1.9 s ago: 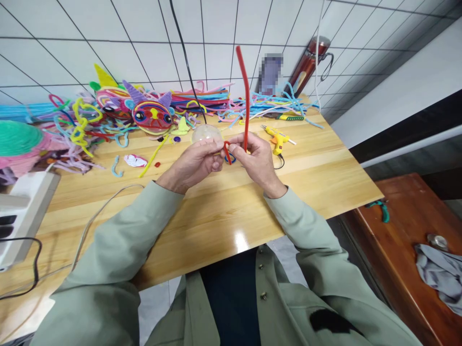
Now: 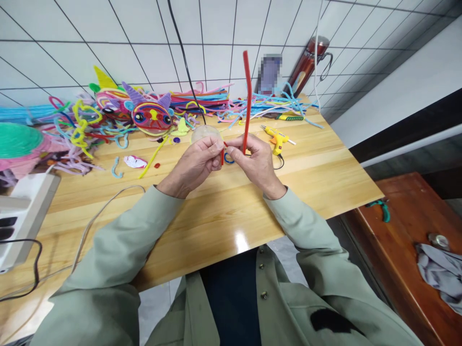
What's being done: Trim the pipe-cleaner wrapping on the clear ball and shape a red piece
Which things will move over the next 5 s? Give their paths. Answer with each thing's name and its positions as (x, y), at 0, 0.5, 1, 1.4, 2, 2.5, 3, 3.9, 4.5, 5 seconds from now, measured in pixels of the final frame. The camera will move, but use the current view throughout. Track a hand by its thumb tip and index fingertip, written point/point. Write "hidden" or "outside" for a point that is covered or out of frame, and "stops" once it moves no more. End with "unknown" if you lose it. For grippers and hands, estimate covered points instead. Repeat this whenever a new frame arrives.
red pipe cleaner: (248, 121) (250, 133) (250, 137) (244, 138) (238, 131) (232, 137) (240, 132) (238, 132) (247, 133) (246, 131)
left hand: (232, 138)/(220, 154) (228, 136)/(220, 146) (225, 140)/(222, 146) (224, 142)/(221, 147) (222, 140)/(217, 148) (220, 127)/(217, 148) (233, 150)/(225, 157) (239, 157)/(228, 166) (228, 150)/(230, 147) (228, 156)/(232, 150)
right hand: (225, 146)/(223, 147) (225, 143)/(226, 140) (225, 144)/(226, 142) (224, 146)/(225, 145) (232, 133)/(230, 145) (222, 145)/(226, 148) (232, 135)/(233, 141) (226, 140)/(231, 150) (238, 127)/(241, 140) (235, 132)/(235, 143)

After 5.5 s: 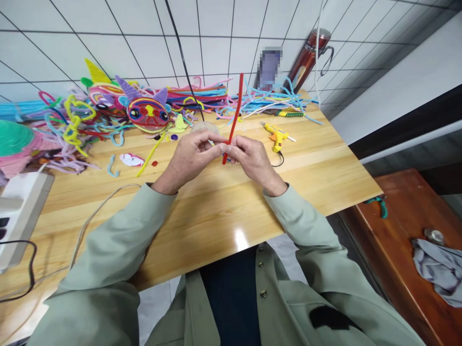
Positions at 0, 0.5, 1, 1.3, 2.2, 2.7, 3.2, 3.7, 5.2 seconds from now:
red pipe cleaner: (232, 133) (230, 135) (231, 143) (228, 133) (222, 135) (222, 139) (223, 139) (223, 140) (231, 139)
right hand: (217, 144)/(230, 157) (217, 146)/(230, 156) (217, 151)/(226, 147) (225, 142)/(222, 142) (228, 145)/(222, 145) (232, 145)/(226, 150) (227, 146)/(221, 147) (226, 143)/(224, 147) (229, 137)/(229, 147)

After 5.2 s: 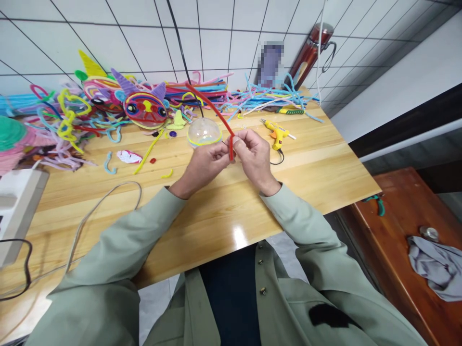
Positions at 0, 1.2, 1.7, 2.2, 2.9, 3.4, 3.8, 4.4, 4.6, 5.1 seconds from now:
red pipe cleaner: (231, 136) (230, 156) (234, 148) (225, 148) (218, 132) (226, 138) (226, 138) (226, 141) (225, 139) (232, 133)
left hand: (232, 157)/(230, 163) (239, 142)/(226, 154) (244, 148)/(234, 159) (231, 138)/(224, 145) (215, 124)/(210, 137) (225, 135)/(223, 130) (227, 132)/(225, 136) (222, 136)/(224, 144) (221, 139)/(223, 147) (236, 148)/(225, 155)
right hand: (230, 134)/(229, 144) (230, 137)/(228, 145) (235, 133)/(228, 137) (228, 136)/(228, 135) (232, 131)/(234, 136) (220, 140)/(225, 146) (231, 131)/(229, 134) (227, 139)/(221, 135) (222, 143)/(219, 137) (241, 124)/(235, 126)

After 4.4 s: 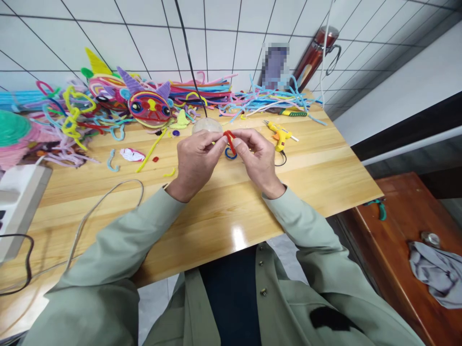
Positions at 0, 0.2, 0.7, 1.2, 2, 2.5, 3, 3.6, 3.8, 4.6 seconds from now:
red pipe cleaner: (230, 141) (229, 139) (236, 133) (240, 138) (242, 144) (241, 146) (241, 147) stops
left hand: (227, 136)/(228, 144) (225, 139)/(227, 147) (240, 148)/(229, 155) (239, 157)/(230, 160) (245, 153)/(237, 156) (243, 156)/(235, 160) (244, 158)/(236, 162) (243, 160)/(236, 163) (242, 160)/(235, 163) (244, 164)/(237, 165)
right hand: (231, 140)/(225, 135) (226, 143)/(223, 137) (246, 124)/(239, 127) (241, 130)/(237, 126) (242, 133)/(234, 132) (240, 134)/(234, 132) (242, 135)/(234, 133) (238, 138)/(229, 138) (237, 139)/(229, 136) (241, 134)/(234, 135)

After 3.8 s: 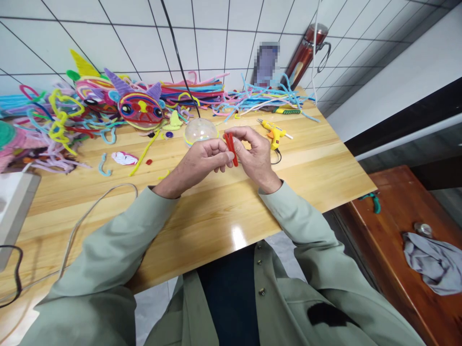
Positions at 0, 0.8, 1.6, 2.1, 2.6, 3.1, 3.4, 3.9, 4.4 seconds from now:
red pipe cleaner: (231, 147) (230, 146) (229, 153) (221, 148) (221, 138) (221, 145) (220, 145) (222, 142) (221, 136)
left hand: (235, 160)/(229, 163) (238, 163)/(231, 164) (233, 146)/(220, 150) (228, 142)/(214, 146) (228, 140)/(219, 140) (214, 139)/(218, 140) (214, 136)/(216, 139) (219, 132)/(220, 138) (226, 135)/(222, 134)
right hand: (230, 139)/(222, 136) (233, 134)/(228, 135) (226, 139)/(218, 139) (227, 138)/(220, 135) (224, 139)/(221, 139) (216, 145)/(216, 140) (217, 144)/(215, 138) (219, 142)/(216, 138) (220, 141)/(218, 136)

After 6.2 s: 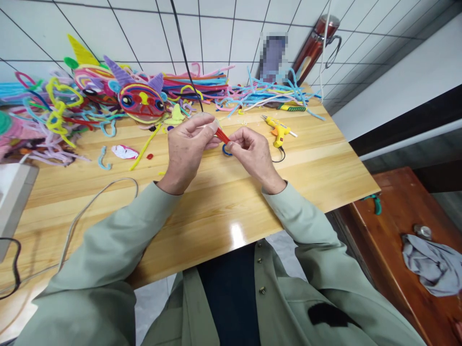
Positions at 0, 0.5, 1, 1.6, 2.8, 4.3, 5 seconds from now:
red pipe cleaner: (222, 136) (223, 138) (224, 139) (224, 139) (223, 145) (179, 108) (222, 138)
left hand: (218, 123)/(216, 121) (220, 125)/(218, 123) (220, 123)/(218, 126) (219, 125)/(217, 130) (228, 145)/(228, 148) (181, 80)/(168, 99) (225, 127)/(214, 135)
right hand: (224, 143)/(229, 146) (229, 145)/(230, 149) (230, 145)/(232, 148) (231, 145)/(235, 149) (234, 144)/(238, 149) (235, 166)/(233, 162) (297, 112)/(291, 109)

